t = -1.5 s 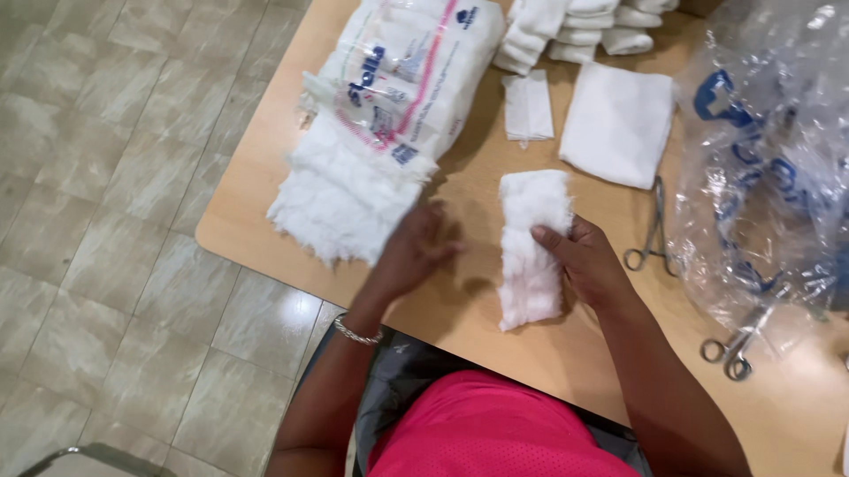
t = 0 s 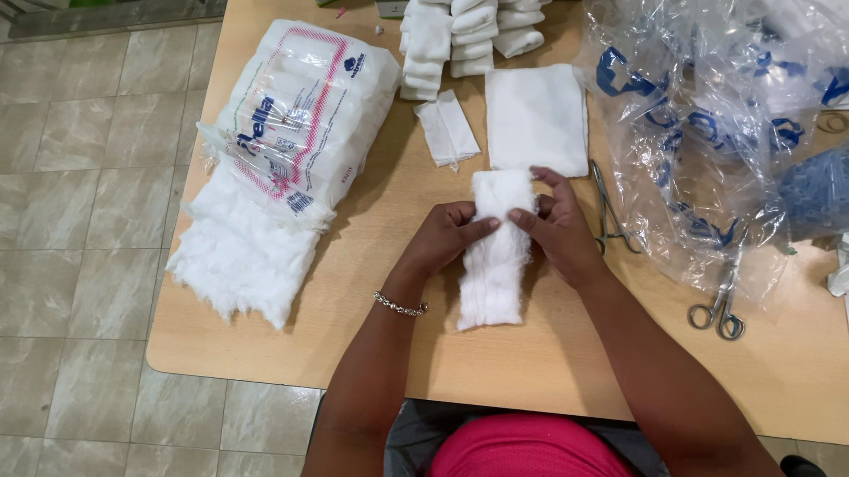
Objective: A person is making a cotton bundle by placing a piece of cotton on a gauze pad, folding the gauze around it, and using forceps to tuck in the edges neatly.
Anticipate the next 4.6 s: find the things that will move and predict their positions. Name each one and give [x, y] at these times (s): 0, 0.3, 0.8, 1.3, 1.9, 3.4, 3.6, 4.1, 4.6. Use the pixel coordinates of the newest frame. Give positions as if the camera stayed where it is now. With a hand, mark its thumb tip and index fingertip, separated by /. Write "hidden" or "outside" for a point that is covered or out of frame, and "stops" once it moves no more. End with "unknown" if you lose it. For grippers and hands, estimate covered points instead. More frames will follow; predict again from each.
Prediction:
white cotton piece: [496, 248] [493, 251] [495, 258] [504, 239] [508, 255] [512, 273] [520, 268] [549, 212] [556, 208]
fluffy rectangular cotton piece: hidden hidden hidden hidden hidden hidden hidden [499, 274] [485, 289]
left hand: [495, 226]/[486, 230] [499, 227]/[492, 231] [503, 243]/[493, 227] [501, 224]/[478, 202] [507, 269]/[508, 228] [522, 257]/[517, 261] [527, 249]/[525, 250] [515, 239]/[513, 233] [520, 271]/[511, 261]
right hand: [509, 212]/[528, 175] [504, 236]/[515, 180] [506, 233]/[513, 211] [524, 224]/[534, 206] [525, 252]/[526, 219] [522, 238]/[527, 230] [530, 226]/[535, 219] [547, 217]/[541, 211] [541, 223]/[547, 216]

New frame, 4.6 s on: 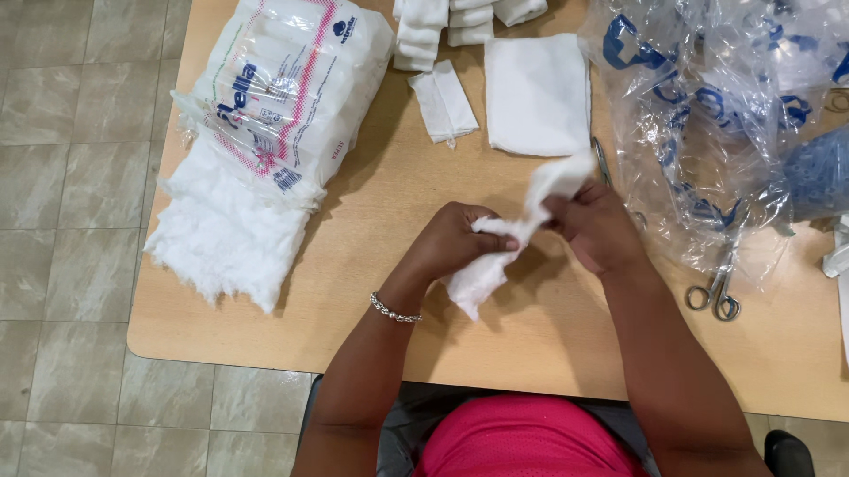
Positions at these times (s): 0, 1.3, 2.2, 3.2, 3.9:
white cotton piece: [556, 184] [526, 201] [513, 204] [511, 216] [509, 199]
fluffy rectangular cotton piece: [483, 268] [367, 200] stops
left hand: [519, 249]/[510, 239] [510, 199]/[503, 188] [505, 200]/[499, 195] [491, 203]/[498, 195] [482, 190]/[486, 187]
right hand: [539, 200]/[546, 192] [520, 203]/[529, 184] [522, 202]/[542, 181] [514, 216]/[524, 185] [521, 219]/[534, 187]

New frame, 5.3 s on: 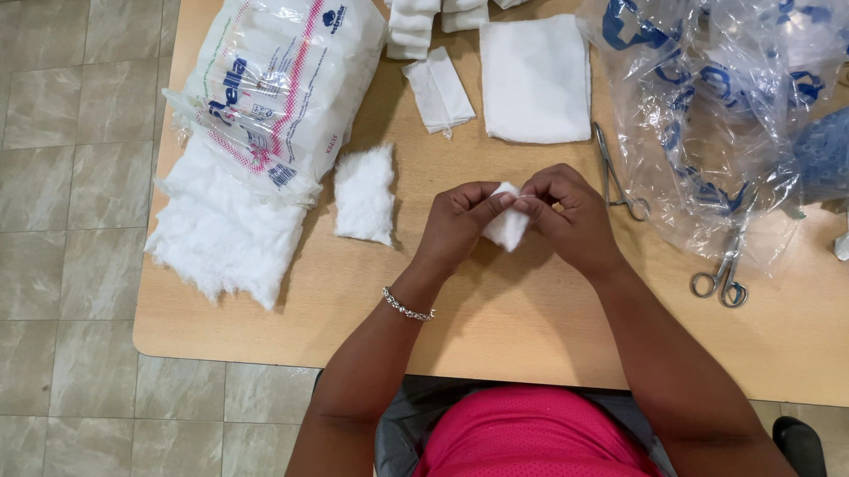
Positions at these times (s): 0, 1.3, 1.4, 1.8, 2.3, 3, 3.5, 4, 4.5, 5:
white cotton piece: [505, 220] [506, 208] [507, 211] [503, 218] [506, 189] [510, 196] [513, 200] [519, 191] [517, 217] [514, 222]
left hand: [511, 196]/[511, 191] [501, 191]/[497, 181] [504, 193]/[501, 182] [503, 205]/[491, 176] [492, 195]/[476, 184] [522, 212]/[503, 195] [509, 199]/[503, 199] [486, 185]/[479, 188] [493, 200]/[501, 189] [498, 208]/[502, 176]
right hand: [518, 199]/[524, 197] [515, 199]/[514, 192] [517, 199]/[518, 191] [510, 209]/[516, 191] [528, 192]/[539, 173] [525, 201]/[533, 191] [526, 199]/[543, 186] [555, 176]/[544, 167] [532, 198]/[529, 183] [522, 209]/[524, 198]

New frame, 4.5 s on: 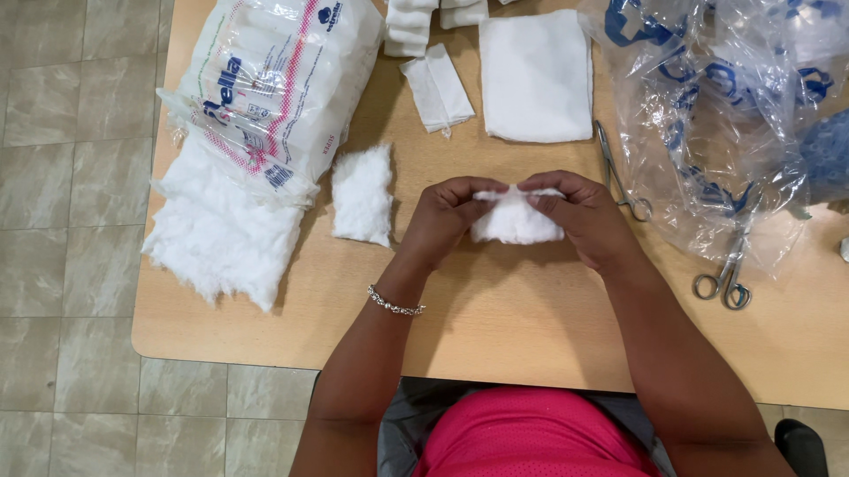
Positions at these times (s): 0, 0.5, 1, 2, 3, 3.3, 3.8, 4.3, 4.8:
white cotton piece: [516, 217] [512, 223] [516, 229] [512, 215] [517, 185] [519, 181] [514, 185] [518, 197] [515, 213]
left hand: [491, 201]/[499, 189] [496, 208]/[500, 177] [502, 212]/[498, 187] [496, 200]/[494, 187] [493, 187]/[501, 180] [505, 195]/[508, 188] [515, 204]/[513, 194] [505, 212]/[506, 203] [487, 185]/[507, 190]
right hand: [530, 199]/[528, 182] [521, 210]/[523, 198] [519, 214]/[527, 193] [529, 209]/[527, 194] [525, 198]/[534, 190] [524, 197]/[535, 190] [522, 207]/[536, 195] [529, 207]/[532, 193] [532, 210]/[525, 196]

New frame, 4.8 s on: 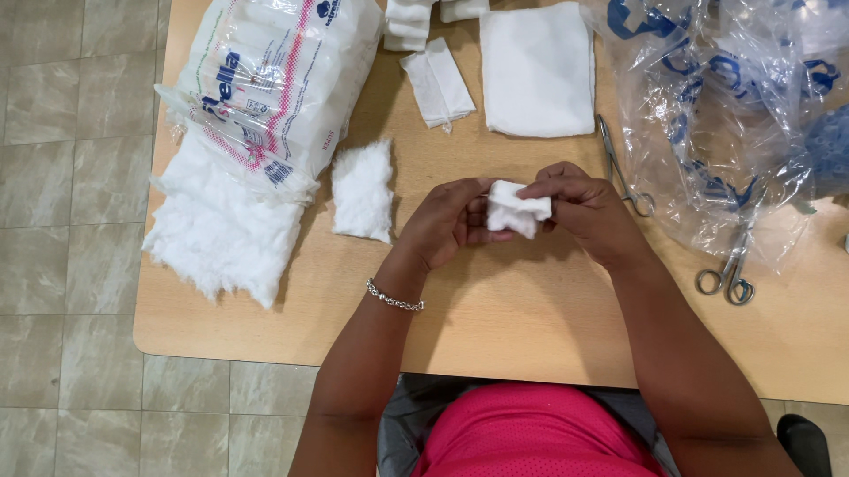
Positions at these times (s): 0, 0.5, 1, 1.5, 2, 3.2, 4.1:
white cotton piece: [516, 209] [509, 199] [508, 190] [506, 191] [510, 185] [504, 195] [496, 194]
left hand: [488, 181]/[509, 186] [516, 213]/[510, 179] [505, 179]/[507, 164] [503, 184]/[507, 171] [520, 209]/[499, 165] [485, 20]/[477, 22] [513, 19]/[515, 20]
right hand: [534, 206]/[527, 192] [527, 209]/[534, 166] [522, 191]/[521, 192] [524, 195]/[525, 183] [529, 191]/[529, 186] [531, 178]/[526, 169] [521, 22]/[519, 23]

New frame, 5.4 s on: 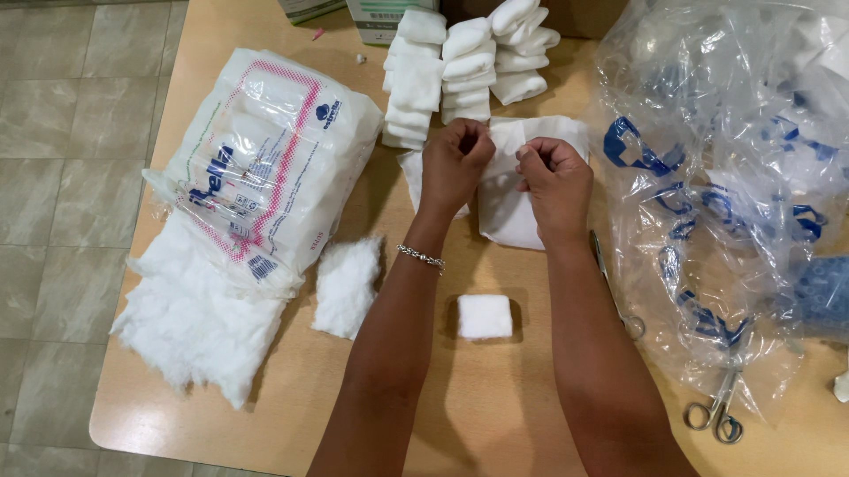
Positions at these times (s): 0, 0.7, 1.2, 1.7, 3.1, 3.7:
thin white gauze sheet: [517, 179] [601, 193] [631, 365] [542, 436] [517, 452] outside
left hand: [484, 135]/[487, 138] [505, 147]/[502, 129] [632, 364]/[633, 363] [544, 446]/[548, 439] outside/[526, 470] outside
right hand: [524, 152]/[525, 151] [740, 235]/[732, 224] [713, 369]/[712, 345] outside outside/[537, 465] outside

